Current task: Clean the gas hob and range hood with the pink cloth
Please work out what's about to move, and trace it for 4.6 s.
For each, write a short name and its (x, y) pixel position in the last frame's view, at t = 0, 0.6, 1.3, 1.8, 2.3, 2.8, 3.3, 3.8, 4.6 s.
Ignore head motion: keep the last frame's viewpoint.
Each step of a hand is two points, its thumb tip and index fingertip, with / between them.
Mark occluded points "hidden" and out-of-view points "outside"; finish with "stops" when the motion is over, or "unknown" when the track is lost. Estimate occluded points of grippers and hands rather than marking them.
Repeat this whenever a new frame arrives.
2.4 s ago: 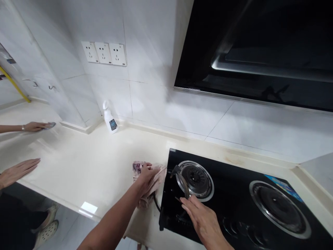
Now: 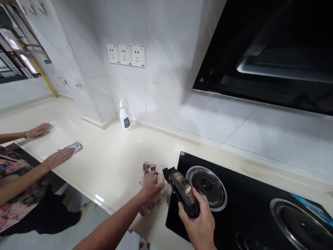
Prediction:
black burner grate: (180, 191) (172, 191) (177, 196) (170, 195) (181, 188) (183, 187) (177, 192) (180, 190) (205, 188)
right hand: (181, 201)/(192, 189) (176, 199)/(182, 187) (184, 206)/(185, 190) (175, 203)/(175, 189) (183, 193)/(187, 181) (183, 193)/(188, 182) (182, 199)/(184, 185) (184, 197)/(185, 185) (236, 190)/(237, 192)

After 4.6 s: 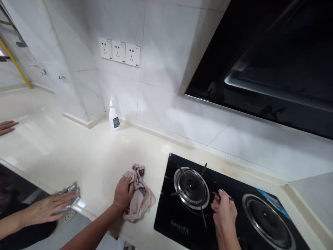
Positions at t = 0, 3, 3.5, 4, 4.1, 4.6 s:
pink cloth: (138, 194) (190, 158) (185, 157) (173, 157) (170, 161) (164, 194)
left hand: (132, 184)/(133, 181) (193, 164)/(193, 158) (183, 166)/(186, 157) (173, 169)/(174, 161) (172, 173)/(172, 165) (166, 216)/(169, 201)

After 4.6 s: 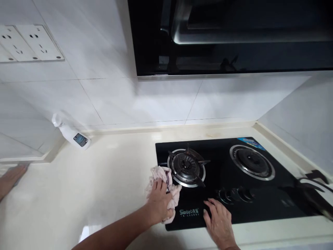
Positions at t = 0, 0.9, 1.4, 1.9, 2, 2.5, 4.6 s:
pink cloth: (164, 192) (178, 207) (175, 212) (179, 221) (177, 228) (143, 176) (256, 231)
left hand: (175, 214)/(172, 196) (142, 203)/(146, 197) (144, 207)/(145, 198) (143, 205)/(145, 198) (142, 205)/(145, 199) (127, 199)/(126, 188) (117, 203)/(116, 196)
right hand: (206, 210)/(205, 203) (163, 198)/(165, 183) (159, 208)/(159, 191) (169, 217)/(169, 215) (168, 213)/(167, 212) (141, 167)/(143, 158) (248, 215)/(267, 214)

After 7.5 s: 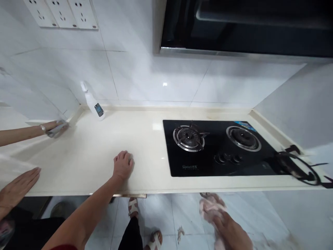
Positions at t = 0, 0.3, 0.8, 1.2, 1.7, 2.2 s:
pink cloth: (213, 212) (236, 207) (197, 166) (150, 173) (169, 209) (143, 173)
left hand: (130, 160)/(130, 156) (130, 160)/(130, 156) (130, 160)/(130, 156) (130, 159)/(130, 155) (147, 198)/(147, 191) (138, 162)/(139, 158)
right hand: (218, 211)/(219, 209) (248, 193)/(245, 193) (185, 161)/(198, 158) (142, 180)/(143, 165) (174, 204)/(166, 200) (174, 164)/(172, 161)

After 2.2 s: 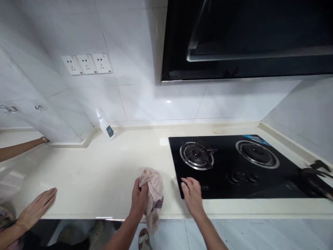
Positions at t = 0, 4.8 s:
pink cloth: (152, 193) (115, 198)
left hand: (147, 181)/(148, 177) (128, 207)/(121, 196)
right hand: (183, 184)/(181, 180) (201, 194)/(201, 192)

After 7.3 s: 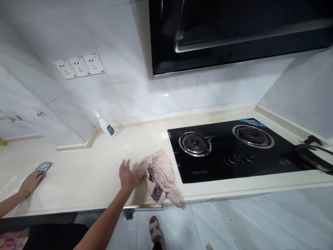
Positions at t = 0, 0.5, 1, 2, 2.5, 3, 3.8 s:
pink cloth: (159, 177) (155, 169) (133, 146) (180, 189) (191, 168) (193, 159) (263, 170)
left hand: (136, 168)/(131, 159) (166, 170)/(160, 157) (137, 144)/(134, 140) (197, 191)/(196, 189) (207, 174)/(200, 162) unknown

